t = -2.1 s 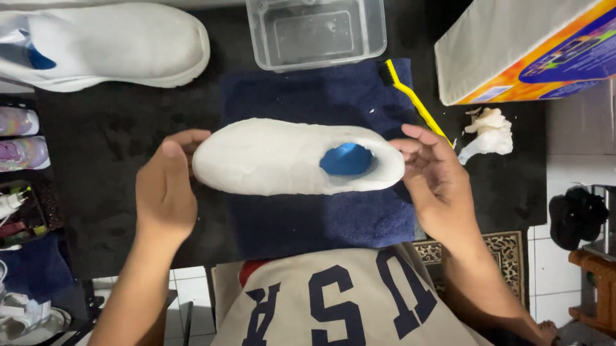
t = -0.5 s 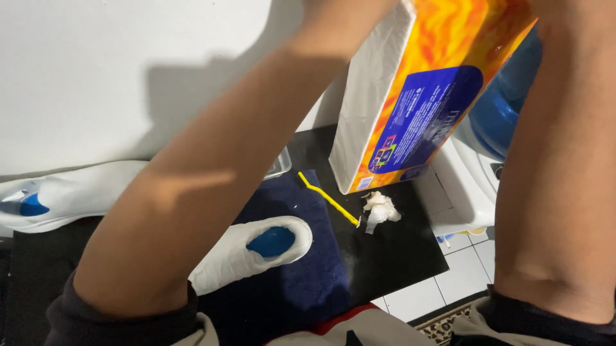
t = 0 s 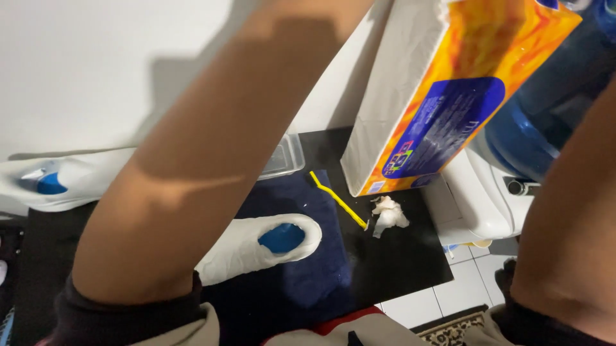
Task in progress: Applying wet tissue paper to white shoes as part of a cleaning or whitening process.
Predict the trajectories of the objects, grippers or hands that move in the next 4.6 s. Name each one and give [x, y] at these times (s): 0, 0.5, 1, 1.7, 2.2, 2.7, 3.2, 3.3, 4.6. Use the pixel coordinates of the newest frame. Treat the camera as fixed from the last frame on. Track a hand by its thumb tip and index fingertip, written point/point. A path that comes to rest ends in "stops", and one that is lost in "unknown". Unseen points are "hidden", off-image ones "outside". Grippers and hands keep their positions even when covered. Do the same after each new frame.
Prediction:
white tissue sheet: hidden [377, 66] [264, 192] [243, 176] [239, 179] [237, 176] [230, 173] [225, 169] [217, 151]

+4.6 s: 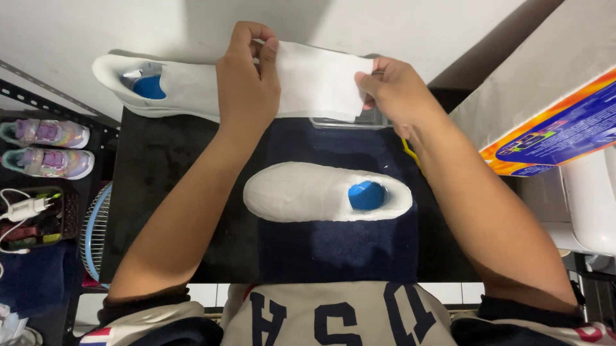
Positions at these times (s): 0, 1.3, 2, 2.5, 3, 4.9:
white tissue sheet: [320, 82] [313, 87] [326, 94] [351, 98] [354, 100] hidden
left hand: [271, 40]/[272, 44] [188, 119]/[175, 109] [197, 126]/[187, 113] [187, 122]/[177, 110] [183, 123]/[174, 110] [181, 120]/[174, 108]
right hand: [358, 75]/[361, 83] [332, 99]/[344, 94] [354, 98]/[352, 100] [387, 80]/[378, 85] [384, 78]/[379, 84] unknown

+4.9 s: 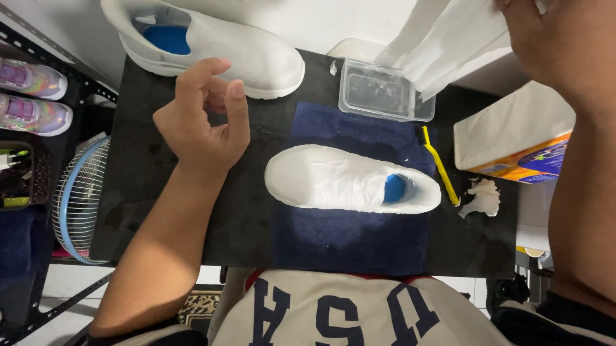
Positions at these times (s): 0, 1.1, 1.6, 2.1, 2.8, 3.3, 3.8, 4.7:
white tissue sheet: hidden hidden hidden [447, 49] [462, 174] [446, 203] [457, 189] [452, 186]
left hand: [236, 84]/[226, 68] [241, 86]/[233, 70] [263, 91]/[255, 72] [320, 112]/[320, 98] [416, 172]/[424, 160] [413, 187]/[408, 186] [398, 166]/[396, 188] [409, 183]/[412, 203]

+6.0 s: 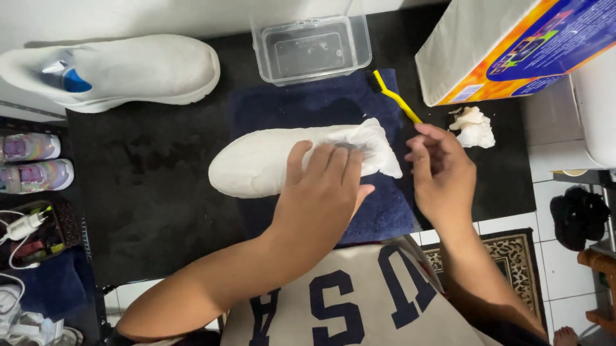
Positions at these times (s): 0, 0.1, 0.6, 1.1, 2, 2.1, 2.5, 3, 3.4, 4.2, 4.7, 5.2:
tissue-covered white shoe: [287, 159] [287, 159] [287, 159] [287, 159] [287, 159] [287, 159] [287, 159] [287, 159] [287, 159] [313, 152] stops
white tissue sheet: [372, 149] [371, 148] [355, 151] [357, 156] [357, 150] [359, 148] [364, 148] [366, 147] [368, 146] [372, 127] stops
left hand: [370, 188]/[354, 154] [370, 189]/[355, 153] [344, 196]/[321, 198] [264, 225]/[257, 227] [368, 201]/[345, 163] [370, 201]/[349, 162] [376, 188]/[342, 141] [375, 186]/[348, 149] [310, 202]/[283, 119] [305, 172]/[291, 104] [305, 166]/[297, 109] [304, 175]/[294, 112]
right hand: [418, 144]/[417, 127] [420, 146]/[417, 134] [408, 170]/[371, 148] [394, 154]/[361, 143] [389, 130]/[324, 141] [381, 106]/[324, 110] [403, 102]/[353, 103] [416, 106]/[368, 96] [374, 173]/[396, 170] [393, 144]/[395, 142] [376, 172]/[381, 160] [333, 189]/[388, 138]

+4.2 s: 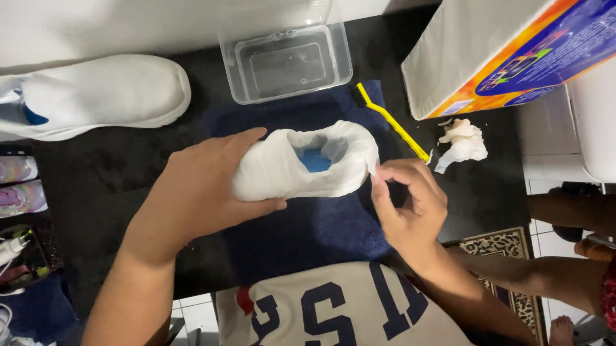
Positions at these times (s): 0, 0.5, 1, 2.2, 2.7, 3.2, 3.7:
tissue-covered white shoe: [300, 165] [298, 163] [301, 167] [348, 172] [361, 147] [310, 177] [314, 179]
white tissue sheet: [352, 157] [352, 154] [352, 157] [428, 166] [387, 163] [299, 212] [305, 205]
left hand: [282, 208]/[266, 134] [281, 203]/[272, 140] [281, 211]/[268, 143] [306, 285]/[239, 163] [216, 177]/[248, 77] [247, 181]/[273, 113] [193, 142]/[245, 122]
right hand: [374, 177]/[376, 174] [356, 210]/[361, 196] [313, 224]/[370, 170] [349, 258]/[323, 187] [368, 241]/[331, 134] [398, 276]/[353, 89] [339, 153]/[341, 120]

